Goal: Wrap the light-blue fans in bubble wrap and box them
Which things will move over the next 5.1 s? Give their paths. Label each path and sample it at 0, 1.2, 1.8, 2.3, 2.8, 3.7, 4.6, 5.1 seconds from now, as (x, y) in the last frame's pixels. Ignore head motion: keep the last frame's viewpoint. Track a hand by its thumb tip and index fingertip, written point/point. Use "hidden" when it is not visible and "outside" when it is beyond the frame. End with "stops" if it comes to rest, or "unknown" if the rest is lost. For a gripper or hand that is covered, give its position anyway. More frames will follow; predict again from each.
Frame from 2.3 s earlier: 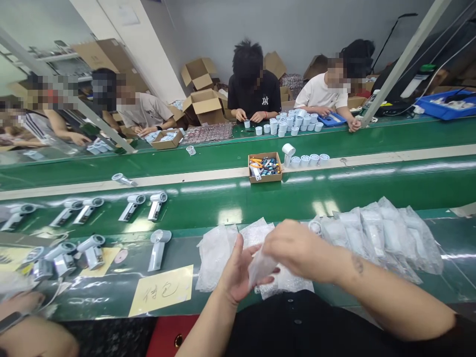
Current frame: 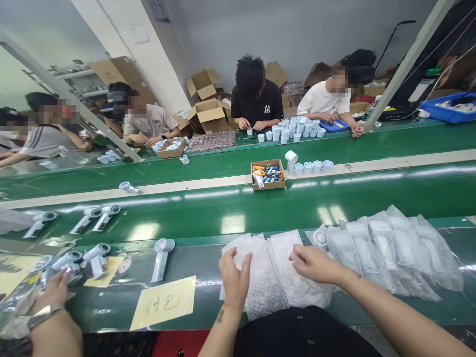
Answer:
light-blue handheld fan: (161, 258) (161, 258) (161, 258) (161, 258) (161, 256) (422, 309) (419, 334) (465, 320)
stack of bubble wrap bags: (254, 276) (250, 280) (247, 268) (295, 267) (291, 248) stops
bubble wrap bag: hidden hidden hidden hidden hidden (324, 251) (404, 273) outside
left hand: (256, 255)/(242, 245) (227, 265)/(220, 268) (247, 265)/(242, 259) (288, 271)/(284, 265) (169, 263)/(163, 265) (312, 275)/(314, 287) (326, 285)/(334, 282) (361, 290)/(357, 300)
right hand: (293, 263)/(295, 266) (262, 231)/(265, 231) (249, 303)/(245, 268) (294, 276)/(294, 256) (293, 270)/(297, 254) (392, 291)/(373, 282) (360, 291)/(354, 285) (422, 330)/(442, 351)

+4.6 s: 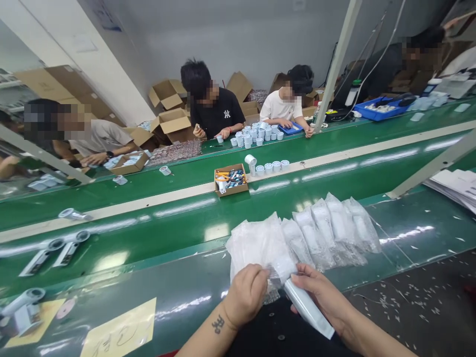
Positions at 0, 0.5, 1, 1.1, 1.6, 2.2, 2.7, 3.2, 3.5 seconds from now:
light-blue handheld fan: (303, 299) (314, 279) (369, 256) (372, 220) (355, 216) (341, 224) (341, 224) hidden hidden
bubble wrap bag: (274, 253) (321, 274) (370, 252) (370, 221) (356, 219) (341, 226) (341, 226) hidden hidden
bubble wrap bag: hidden hidden hidden hidden (254, 252) (249, 257) (204, 273) (224, 283) (235, 290)
left hand: (265, 277)/(272, 274) (287, 275)/(285, 285) (331, 283)/(338, 289) (292, 251)/(293, 253) (266, 295)/(269, 282) (226, 285)/(232, 274) (188, 289)/(196, 285) (199, 295)/(205, 288) (216, 316)/(217, 306)
right hand: (290, 275)/(291, 272) (325, 296)/(339, 310) (348, 247)/(336, 242) (370, 221)/(370, 214) (352, 213)/(352, 213) (257, 270)/(254, 257) (244, 267)/(244, 244) (225, 280)/(223, 284) (237, 282)/(227, 279)

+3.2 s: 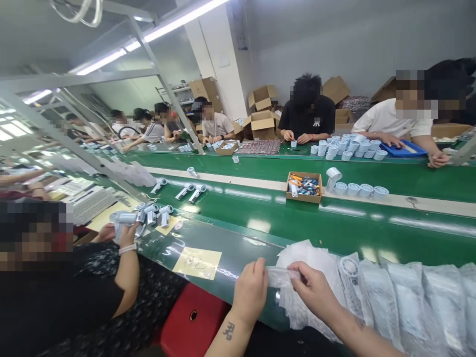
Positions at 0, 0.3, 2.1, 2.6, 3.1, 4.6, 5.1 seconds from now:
bubble wrap bag: (283, 277) (290, 289) hidden hidden hidden hidden hidden
left hand: (263, 272)/(267, 269) (271, 299)/(272, 291) unknown
right hand: (290, 275)/(285, 276) (300, 284)/(289, 275) unknown

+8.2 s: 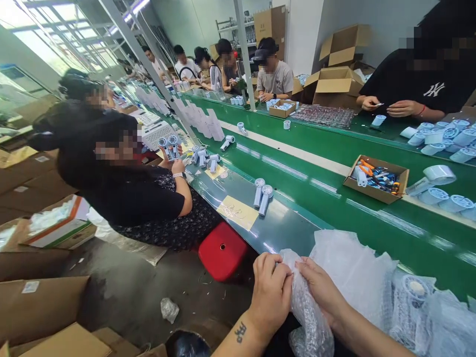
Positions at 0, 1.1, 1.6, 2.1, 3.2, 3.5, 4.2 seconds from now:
bubble wrap bag: (312, 322) (298, 305) (302, 299) hidden (391, 294) (374, 288) (351, 275)
bubble wrap bag: (303, 297) (285, 283) (288, 278) hidden (418, 305) (393, 299) (367, 284)
left hand: (286, 276)/(293, 276) (263, 260)/(272, 265) (236, 224)/(236, 229) (235, 219)/(235, 223) (415, 317)/(395, 293) (379, 304)/(367, 298) (279, 206)/(273, 211)
right hand: (294, 261)/(296, 264) (279, 265)/(280, 260) (286, 266)/(281, 260) unknown

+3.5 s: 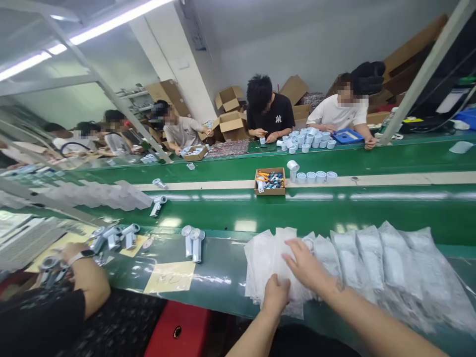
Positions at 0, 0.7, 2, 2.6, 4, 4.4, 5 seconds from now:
light-blue handheld fan: (197, 244) (197, 242) (330, 313) (349, 339) (315, 250) (307, 256) (307, 256)
light-blue handheld fan: (188, 241) (188, 241) (188, 241) (188, 241) (188, 241) (187, 239) (327, 263)
bubble wrap bag: (286, 268) (277, 268) (277, 268) (277, 268) (277, 268) (277, 268) (278, 260)
bubble wrap bag: (293, 268) (280, 269) (299, 247) (322, 294) (313, 255) (308, 261) (308, 261)
left hand: (292, 278)/(288, 279) (207, 247)/(205, 255) (295, 286)/(304, 289) (323, 336)/(322, 342) (213, 241)/(217, 240) (193, 238)/(194, 243) (298, 300)/(296, 296)
right hand: (287, 243)/(284, 234) (288, 266)/(287, 261) (319, 292)/(320, 287) (356, 336)/outside (308, 261)/(310, 245) (294, 267)/(296, 260) (317, 245)/(316, 247)

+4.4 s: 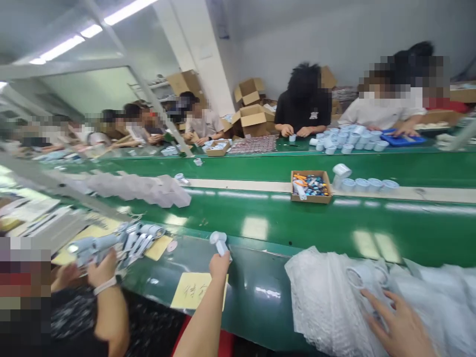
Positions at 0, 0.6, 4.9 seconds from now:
light-blue handheld fan: (221, 245) (450, 323) (235, 282)
bubble wrap bag: (336, 299) (339, 291) (236, 276)
left hand: (229, 247)/(231, 252) outside/(378, 351) (217, 271)/(209, 257)
right hand: (370, 308)/(366, 295) (431, 294)/(422, 294) (257, 245)/(248, 230)

